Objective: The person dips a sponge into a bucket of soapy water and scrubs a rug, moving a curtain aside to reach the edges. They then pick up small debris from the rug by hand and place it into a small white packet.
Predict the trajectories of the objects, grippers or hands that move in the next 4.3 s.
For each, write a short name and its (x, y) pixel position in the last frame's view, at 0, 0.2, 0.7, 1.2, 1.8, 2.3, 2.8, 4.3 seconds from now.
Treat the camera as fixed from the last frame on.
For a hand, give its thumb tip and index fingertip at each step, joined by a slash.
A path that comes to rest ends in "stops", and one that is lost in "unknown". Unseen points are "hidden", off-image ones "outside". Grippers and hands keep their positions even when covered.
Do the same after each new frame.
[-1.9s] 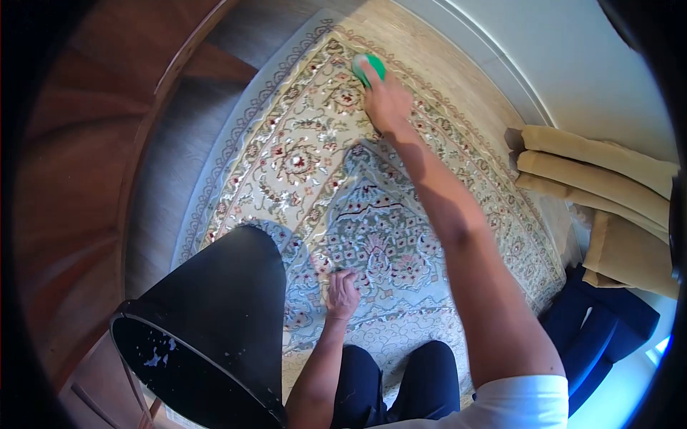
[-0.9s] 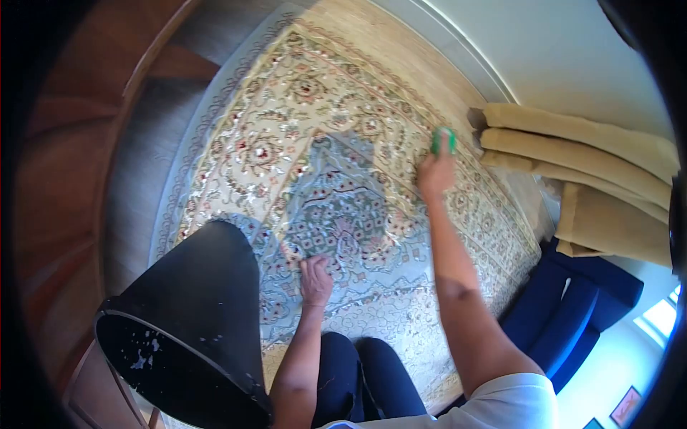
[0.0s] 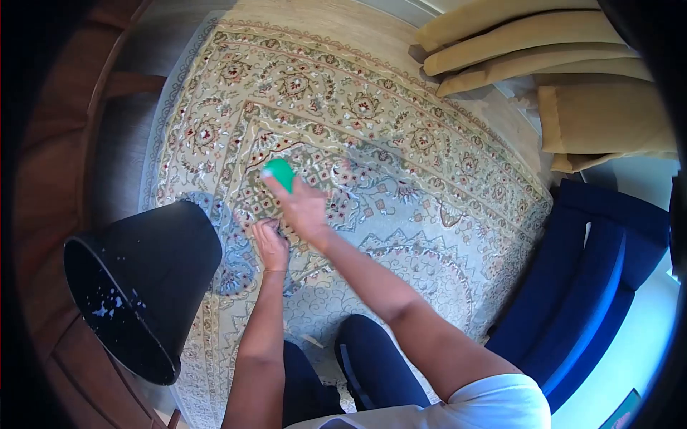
green mesh sponge: (279, 176) (403, 214) (102, 345) (141, 312) (112, 372) (218, 180) (231, 82) (160, 242)
black plastic bucket: (140, 287) (140, 287) (140, 287) (140, 287) (140, 287) (140, 287) (140, 287) (163, 374)
left hand: (273, 231)/(274, 224) (271, 234)/(272, 228) (228, 317)/(232, 319) (172, 358)/(174, 357) (95, 351)/(95, 354) (105, 341)/(98, 338) (106, 336)/(104, 338) (161, 417)/(159, 419)
right hand: (294, 195)/(275, 175) (398, 231)/(402, 205) (121, 359)/(98, 335) (147, 319)/(147, 305) (141, 399)/(107, 373) (205, 198)/(223, 146) (238, 97)/(223, 83) (176, 233)/(164, 225)

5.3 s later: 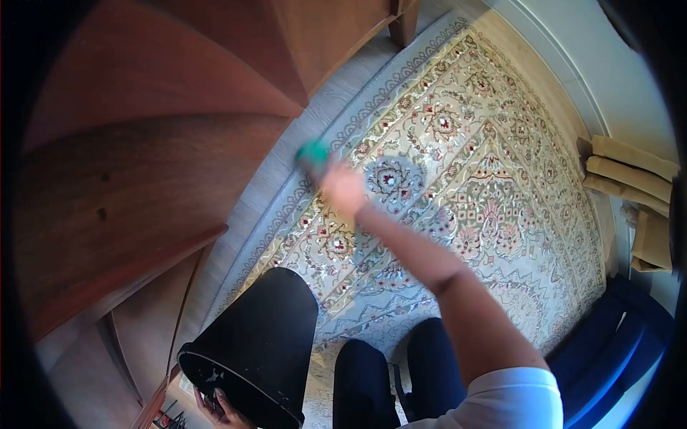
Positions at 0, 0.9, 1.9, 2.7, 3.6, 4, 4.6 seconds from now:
green mesh sponge: (313, 159) (372, 108) (293, 188) (413, 159) (400, 264) (365, 237) (368, 256)
right hand: (335, 168)/(334, 157) (394, 115)/(378, 102) (312, 205)/(309, 197) (409, 190)/(397, 176) (418, 260)/(399, 250) (385, 244)/(372, 235) (384, 260)/(369, 248)

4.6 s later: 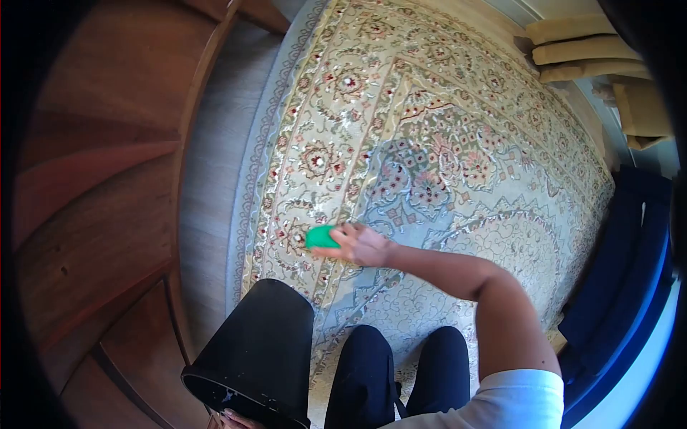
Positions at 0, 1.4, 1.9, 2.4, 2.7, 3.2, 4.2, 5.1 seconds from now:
green mesh sponge: (324, 239) (497, 143) (571, 197) (405, 241) (499, 139) (434, 184) (365, 370) outside
black plastic bucket: (255, 357) (226, 348) (212, 340) (224, 343) (224, 342) (228, 342) (334, 307) (312, 311)
left hand: (228, 410)/(221, 405) (233, 410)/(223, 405) (211, 399)/(202, 393) (218, 402)/(211, 396) (216, 401)/(210, 393) (219, 403)/(212, 394) outside outside
right hand: (342, 237)/(322, 232) (496, 172)/(487, 150) (563, 204)/(571, 187) (421, 249)/(405, 241) (488, 165)/(484, 146) (442, 203)/(421, 196) (355, 384)/(348, 375) outside

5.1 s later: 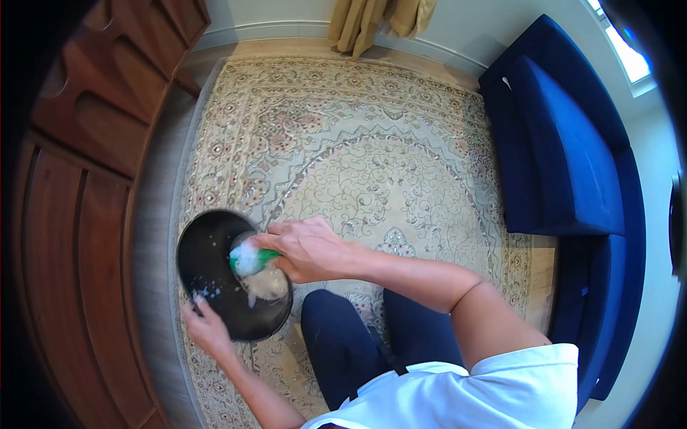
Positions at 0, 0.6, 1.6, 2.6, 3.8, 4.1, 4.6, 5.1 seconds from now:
green mesh sponge: (253, 258) (395, 132) (369, 102) (449, 114) (471, 142) (448, 149) stops
black plastic bucket: (234, 276) (217, 319) (217, 319) (217, 319) (217, 319) (217, 319) hidden hidden
left hand: (197, 298)/(192, 300) (379, 154)/(379, 144) (370, 151)/(372, 146) (370, 149)/(369, 148) (373, 142)/(372, 142) (415, 122)/(414, 122) (422, 124)/(419, 123) (422, 125)/(420, 124)
right hand: (282, 265)/(259, 242) (409, 142)/(405, 132) (372, 114)/(371, 107) (447, 124)/(446, 117) (467, 150)/(470, 137) (454, 141)/(455, 132) (487, 118)/(495, 121) (495, 147)/(501, 143)

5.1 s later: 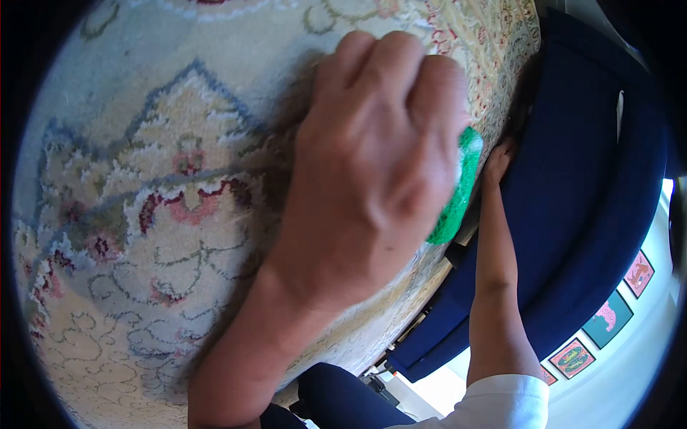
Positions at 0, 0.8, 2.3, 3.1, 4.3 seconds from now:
left hand: (442, 98)/(438, 96) (463, 79)/(457, 79) (406, 286)/(409, 276) (412, 275)/(415, 266) (433, 256)/(436, 250)
right hand: (500, 133)/(511, 129) (495, 160)/(498, 157) (470, 199)/(461, 200) (501, 118)/(502, 118) (449, 261)/(448, 255)

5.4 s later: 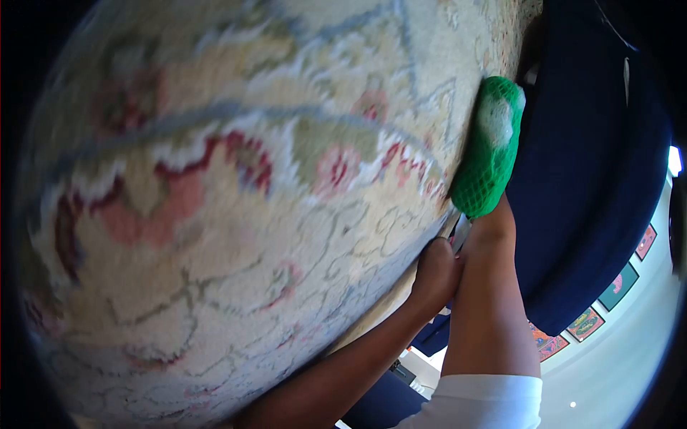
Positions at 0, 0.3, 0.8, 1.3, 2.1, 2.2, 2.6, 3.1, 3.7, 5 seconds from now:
small white packet: (460, 233) (437, 255) (425, 253) (450, 277) (461, 276) (460, 277) (465, 257) (464, 248) (455, 231) (468, 264)
left hand: (467, 256)/(448, 265) (430, 266)/(426, 266) (413, 265)/(410, 264) (431, 285)/(428, 286) (440, 285)/(436, 287) (438, 285)/(433, 288) (446, 271)/(443, 271) (452, 261)/(444, 266) (460, 253)/(459, 257) (476, 258)/(472, 254)
right hand: (496, 122)/(490, 123) (495, 100)/(497, 100) (501, 28)/(512, 26) (494, 108)/(503, 94) (495, 142)/(496, 132) (488, 157)/(490, 147) (480, 180)/(484, 172) (499, 145)/(501, 141) (475, 254)/(477, 250) (419, 286)/(430, 266)

